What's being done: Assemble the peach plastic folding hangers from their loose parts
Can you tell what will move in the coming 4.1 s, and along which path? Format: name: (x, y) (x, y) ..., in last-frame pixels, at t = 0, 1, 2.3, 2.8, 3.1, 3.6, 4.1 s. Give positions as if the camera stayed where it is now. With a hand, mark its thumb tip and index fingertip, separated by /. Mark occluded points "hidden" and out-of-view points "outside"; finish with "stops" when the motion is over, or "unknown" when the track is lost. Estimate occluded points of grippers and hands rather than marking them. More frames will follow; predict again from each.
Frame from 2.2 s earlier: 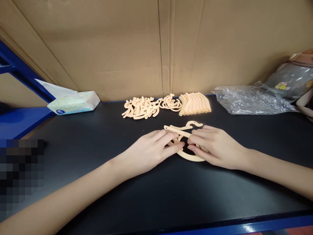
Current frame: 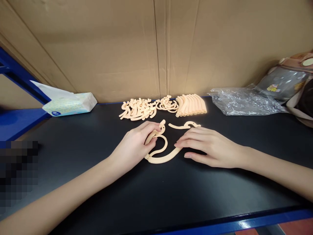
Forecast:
peach folding hanger: (160, 145) (155, 140) (160, 139) stops
short notched peach hanger piece: (185, 125) (203, 147) (191, 134) stops
left hand: (154, 138)/(161, 133) (153, 133)/(157, 136) (170, 149)/(168, 149) (171, 146)/(167, 148) stops
right hand: (186, 154)/(176, 147) (193, 133)/(191, 129) (190, 136)/(190, 138) (188, 134)/(187, 134) (189, 132)/(190, 135) (194, 128)/(197, 138) (190, 131)/(192, 135)

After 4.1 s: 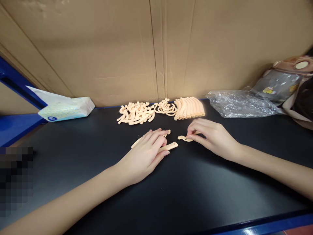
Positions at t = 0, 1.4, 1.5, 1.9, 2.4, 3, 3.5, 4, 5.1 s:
peach folding hanger: (158, 142) (162, 142) (162, 142) (164, 143) (164, 143) (164, 144) (165, 146) (165, 147) (166, 149)
short notched peach hanger piece: (188, 138) (187, 140) (187, 141) (189, 143) (190, 144) (189, 147) (189, 149) (188, 151) (192, 154)
left hand: (169, 150)/(165, 153) (169, 152)/(167, 154) (170, 152)/(168, 153) (170, 153)/(169, 157) (171, 154)/(169, 158) (171, 154)/(168, 161) (172, 156)/(171, 161) (172, 158)/(170, 161) (173, 160)/(171, 162)
right hand: (188, 135)/(191, 139) (186, 143)/(184, 146) (186, 144)/(184, 147) (181, 149)/(188, 157) (181, 148)/(192, 157) (183, 149)/(192, 155) (185, 151)/(192, 151) (185, 152)/(193, 150) (186, 153)/(195, 154)

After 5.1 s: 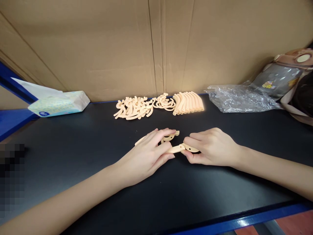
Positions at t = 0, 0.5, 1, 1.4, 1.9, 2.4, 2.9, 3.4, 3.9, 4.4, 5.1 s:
peach folding hanger: (164, 144) (165, 144) (159, 146) (154, 144) (155, 145) (156, 146) (160, 148) (167, 148) (171, 150) (177, 152) (172, 151)
short notched peach hanger piece: (190, 148) (191, 150) (189, 152) (186, 150) (172, 148) (174, 153) (175, 149) (177, 139) (177, 137) (175, 136) (167, 140)
left hand: (171, 155)/(169, 157) (172, 155)/(171, 157) (156, 141)/(161, 136) (154, 132)/(154, 131) (152, 128)/(151, 126) (151, 130)/(150, 126) (159, 141)/(159, 141) (154, 137)/(164, 133) (156, 142)/(167, 133) (163, 153)/(170, 136) (168, 165)/(172, 135)
right hand: (184, 147)/(194, 149) (184, 149)/(193, 150) (182, 159)/(188, 152) (183, 156)/(185, 154) (185, 156)/(179, 157) (187, 161)/(178, 161) (186, 152)/(172, 151) (189, 138)/(179, 139) (182, 145)/(180, 142) (181, 160)/(174, 142) (183, 155)/(172, 146)

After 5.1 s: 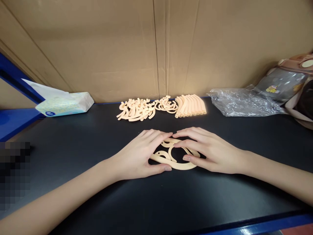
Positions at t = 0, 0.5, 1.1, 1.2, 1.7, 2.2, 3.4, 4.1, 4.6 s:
peach folding hanger: (175, 155) (150, 142) (134, 133) (133, 133) (132, 131) (129, 130) stops
short notched peach hanger piece: (169, 142) (140, 137) (126, 128) (124, 128) hidden hidden (122, 126) stops
pair of long peach hanger arms: hidden hidden hidden hidden hidden hidden (202, 105) (201, 105) (192, 87)
left hand: (170, 168)/(174, 137) (147, 153)/(146, 136) (131, 141)/(133, 128) (131, 140)/(133, 127) (129, 140)/(132, 125) (147, 133)/(147, 121) unknown
right hand: (186, 158)/(174, 149) (187, 151)/(178, 145) (186, 151)/(178, 147) (186, 151)/(178, 147) (186, 152)/(178, 146) (186, 152)/(178, 146) (196, 97)/(201, 95) (198, 98)/(200, 95) (194, 94)/(192, 91)

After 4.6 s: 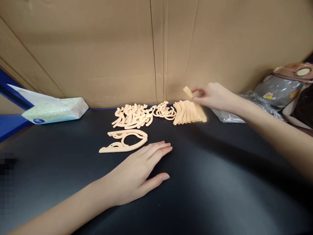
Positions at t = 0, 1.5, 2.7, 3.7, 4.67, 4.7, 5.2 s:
pair of long peach hanger arms: (191, 94) (179, 165) (185, 168) stops
peach hanger hook: hidden hidden hidden (157, 104) (158, 146) stops
left hand: (165, 175)/(173, 150) (168, 173)/(162, 167) (132, 116)/(134, 115) (123, 106)/(118, 114) (127, 113)/(124, 119) (128, 113)/(124, 119) (135, 118)/(129, 121)
right hand: (192, 101)/(190, 98) (178, 169)/(181, 165) (173, 129)/(176, 128) (163, 108)/(165, 112) (165, 149)/(169, 152) (165, 149)/(168, 151) (163, 150)/(167, 152)

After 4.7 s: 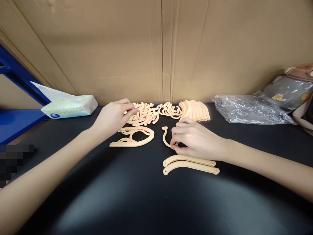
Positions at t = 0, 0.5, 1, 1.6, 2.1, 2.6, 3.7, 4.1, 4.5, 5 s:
peach hanger hook: (166, 142) (166, 142) (166, 142) (167, 133) stops
short notched peach hanger piece: hidden hidden (135, 117) (145, 119) (184, 142) (181, 144) (182, 144) (181, 144) (181, 146) (183, 142)
short notched peach hanger piece: hidden hidden hidden hidden (178, 146) (177, 148) (183, 153) (181, 151) (181, 150) (180, 147)
left hand: (137, 109)/(134, 116) (144, 115)/(138, 117) (144, 123)/(133, 123) (151, 121)/(145, 121) (180, 148)/(176, 148) (174, 145)/(172, 145) (172, 144)/(172, 143) (171, 140)/(169, 139) stops
right hand: (172, 145)/(175, 148) (170, 146)/(174, 148) (171, 144)/(175, 147) (177, 127)/(175, 123) (195, 137)/(190, 137) (196, 145)/(186, 142) (193, 152)/(191, 154) (193, 156)/(183, 140) (194, 153)/(184, 141) (196, 146)/(187, 137)

